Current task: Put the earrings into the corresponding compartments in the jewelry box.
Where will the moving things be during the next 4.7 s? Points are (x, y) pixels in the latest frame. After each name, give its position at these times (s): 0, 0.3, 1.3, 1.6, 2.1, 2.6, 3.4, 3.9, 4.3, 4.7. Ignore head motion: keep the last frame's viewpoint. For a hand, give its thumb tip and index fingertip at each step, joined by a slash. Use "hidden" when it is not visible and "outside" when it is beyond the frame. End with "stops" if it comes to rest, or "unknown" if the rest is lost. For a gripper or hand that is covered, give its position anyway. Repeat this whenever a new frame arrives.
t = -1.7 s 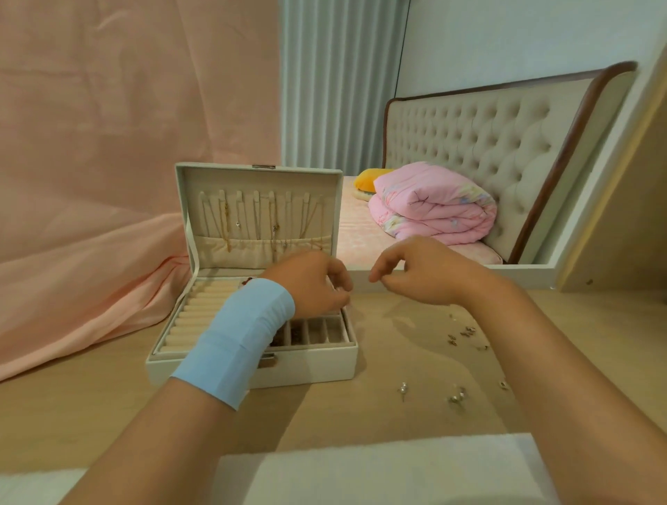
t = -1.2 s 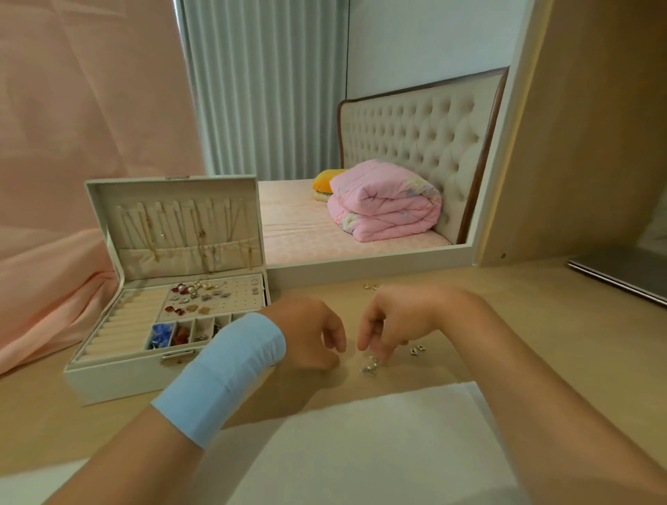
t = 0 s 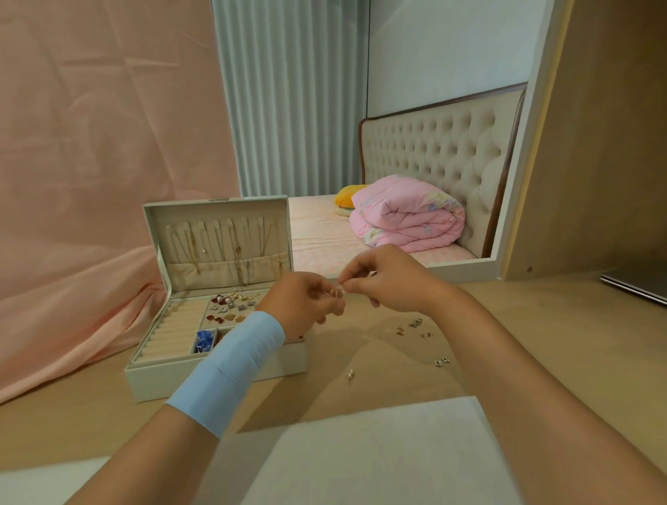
silver drop earring: (335, 294) (275, 298) hidden hidden (269, 338) stops
silver drop earring: (340, 289) (288, 288) hidden hidden (269, 336) stops
square stud earring: (445, 360) (445, 360) (445, 360) (445, 360) (444, 358) (443, 356) (331, 293) (244, 257) (237, 260) (235, 267)
square stud earring: (439, 362) (439, 362) (439, 362) (439, 362) (439, 363) (439, 363) (326, 282) (238, 255) (229, 258) (227, 264)
left hand: (342, 305)/(341, 300) (275, 295)/(272, 300) (278, 313)/(278, 307) (353, 357)/(357, 345) (376, 358)/(389, 364) (445, 360)/(435, 352) (321, 282)/(329, 281) (239, 256)/(242, 252) (227, 257)/(236, 255) (230, 265)/(233, 272)
right hand: (346, 284)/(342, 288) (292, 290)/(286, 288) (294, 310)/(286, 310) (370, 329)/(361, 326) (448, 362)/(430, 354) (450, 358)/(440, 357) (339, 301)/(333, 297) (242, 264)/(239, 256) (234, 261)/(238, 251) (233, 271)/(231, 262)

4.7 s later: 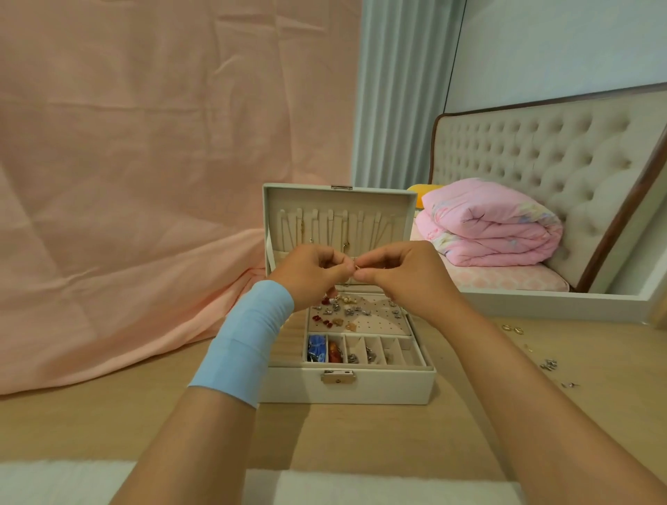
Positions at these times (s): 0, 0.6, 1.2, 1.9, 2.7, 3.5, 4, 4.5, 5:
square stud earring: (354, 268) (356, 316) (364, 324) stops
square stud earring: (348, 262) (346, 267) (355, 257) (365, 319) hidden (371, 328) stops
pearl earring: (510, 431) (510, 431) (510, 431) (510, 431) (510, 431) (522, 431) (437, 294) (398, 280) (397, 281)
pearl earring: (505, 394) (505, 394) (505, 394) (505, 394) (505, 394) (501, 397) (440, 313) (397, 315) (398, 319)
left hand: (352, 264)/(354, 273) (350, 263)/(344, 268) (356, 251)/(358, 256) (356, 321)/(366, 319) (403, 315)/(407, 313) (516, 418)/(512, 417) (433, 292)/(431, 306) (393, 279)/(401, 274) (394, 281)/(396, 275)
right hand: (355, 272)/(355, 262) (352, 313)/(354, 314) (353, 261)/(360, 250) (366, 319)/(366, 319) (421, 320)/(408, 325) (512, 401)/(506, 397) (448, 317)/(447, 320) (405, 317)/(399, 315) (402, 319)/(396, 318)

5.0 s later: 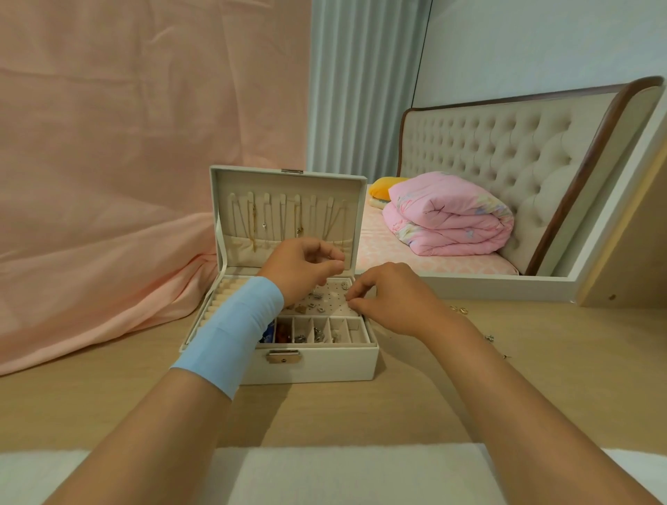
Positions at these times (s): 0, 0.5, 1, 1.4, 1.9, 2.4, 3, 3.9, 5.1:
pearl earring: (344, 262) (349, 274) (349, 298) (345, 301) (350, 307) stops
gold hoop earring: (452, 308) (452, 308) (452, 308) (452, 308) (452, 308) (452, 308) (459, 303) (368, 264) hidden
gold hoop earring: (463, 311) (463, 311) (463, 311) (463, 311) (463, 311) (463, 311) (465, 304) (390, 293) hidden
left hand: (343, 263)/(345, 258) (349, 273)/(341, 262) (339, 297)/(348, 296) (339, 303)/(346, 303) (337, 298)/(347, 299) (396, 281)/(402, 284) (457, 301)/(459, 297) (363, 258)/(374, 264) (423, 293)/(420, 292)
right hand: (352, 301)/(346, 300) (349, 281)/(348, 273) (350, 303)/(350, 301) (349, 303)/(348, 300) (354, 294)/(352, 305) (431, 273)/(425, 273) (465, 305)/(459, 298) (389, 294)/(391, 293) (435, 300)/(428, 303)

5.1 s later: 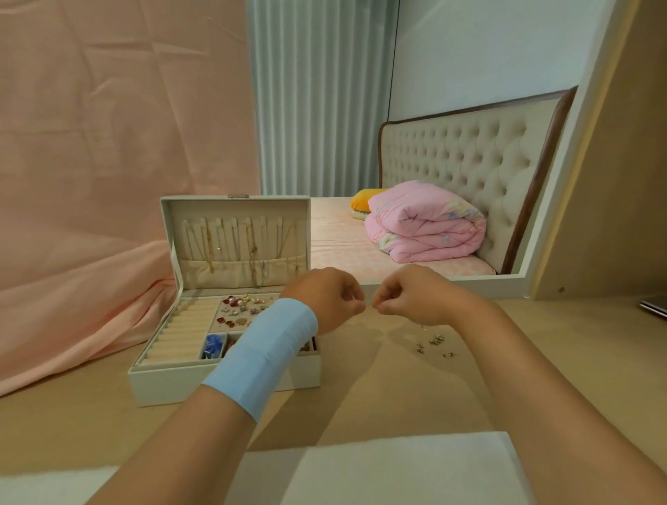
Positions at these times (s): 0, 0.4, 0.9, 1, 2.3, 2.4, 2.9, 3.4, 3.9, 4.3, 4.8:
silver crystal stud earring: (439, 338) (439, 338) (430, 329) (425, 318) (271, 259) (272, 261) (272, 263) (282, 304) stops
silver crystal stud earring: (434, 343) (434, 343) (426, 327) (415, 314) (266, 258) (266, 260) (266, 262) (257, 262) (267, 270) (273, 253) (288, 294)
left hand: (364, 300)/(363, 299) (427, 329)/(431, 331) (427, 320)/(425, 326) (415, 311)/(416, 316) (262, 256)/(267, 255) (264, 259)/(269, 259) (265, 263)/(271, 263) (255, 259)/(256, 261) (266, 263)/(267, 267) (268, 251)/(275, 253) (277, 289)/(285, 287)
right hand: (378, 306)/(372, 309) (449, 333)/(436, 325) (437, 326)/(430, 330) (431, 317)/(424, 323) (268, 256)/(265, 265) (269, 258)/(269, 265) (269, 264)/(272, 257) (279, 300)/(281, 302) (278, 284)/(273, 284) (278, 256)/(274, 248) (288, 298)/(286, 297)

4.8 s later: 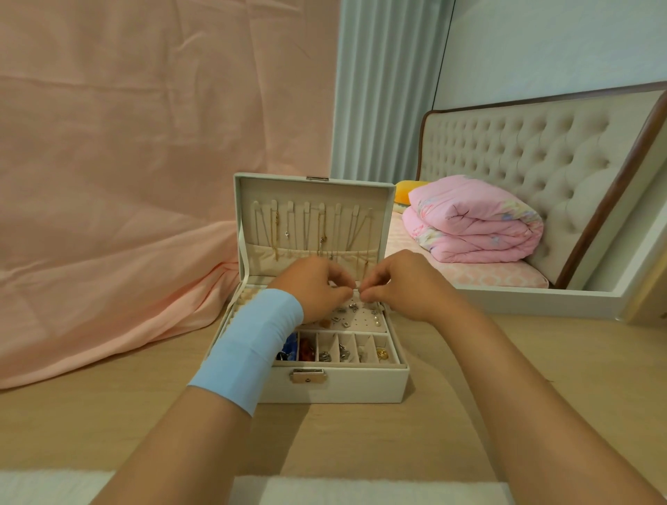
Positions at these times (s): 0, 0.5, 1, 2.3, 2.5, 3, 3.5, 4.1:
silver crystal stud earring: (361, 293) (361, 309) hidden (363, 310) stops
small bronze stud earring: (502, 366) (502, 366) (502, 366) (503, 347) (487, 339) (405, 291) (351, 268) (353, 269)
small bronze stud earring: (504, 372) (504, 372) (504, 372) (498, 356) (478, 342) (396, 296) (346, 269) (338, 268)
left hand: (350, 287)/(357, 284) (350, 303)/(358, 303) (396, 299)/(399, 294) (512, 358)/(500, 360) (485, 337)/(480, 337) (397, 296)/(401, 300) (348, 271)/(350, 274) (339, 267)/(340, 267)
right hand: (361, 297)/(360, 296) (364, 299)/(364, 311) (418, 291)/(398, 297) (514, 347)/(508, 350) (498, 352)/(489, 344) (416, 296)/(404, 286) (347, 272)/(344, 265) (350, 270)/(353, 267)

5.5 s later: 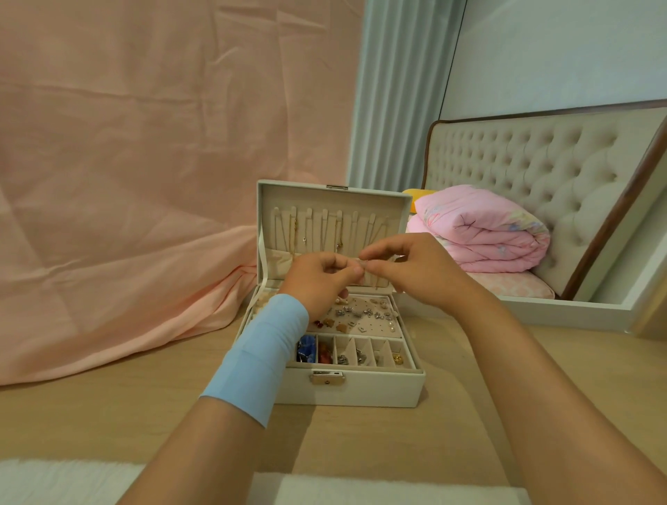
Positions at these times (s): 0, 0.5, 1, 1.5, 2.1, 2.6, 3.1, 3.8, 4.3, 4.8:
small bronze stud earring: (360, 263) (367, 257) (367, 291) (364, 263) (373, 301) (373, 302) (380, 303) (391, 305) (391, 305) hidden
tiny gold stud earring: (516, 354) (516, 354) (516, 354) (516, 354) (516, 354) (516, 354) (516, 354) (533, 354) (511, 321) (433, 281)
left hand: (359, 267)/(363, 269) (363, 252)/(374, 257) (361, 292)/(365, 288) (362, 265)/(367, 267) (364, 307)/(362, 302) (365, 307)/(364, 298) (467, 318)/(465, 310) (517, 347)/(521, 350) (509, 320)/(510, 323) (434, 282)/(434, 273)
right hand: (366, 265)/(359, 258) (369, 258)/(370, 254) (374, 291)/(366, 290) (367, 266)/(367, 263) (374, 294)/(374, 297) (374, 293)/(382, 308) (503, 311)/(487, 306) (548, 360)/(532, 354) (516, 327)/(516, 320) (439, 285)/(440, 287)

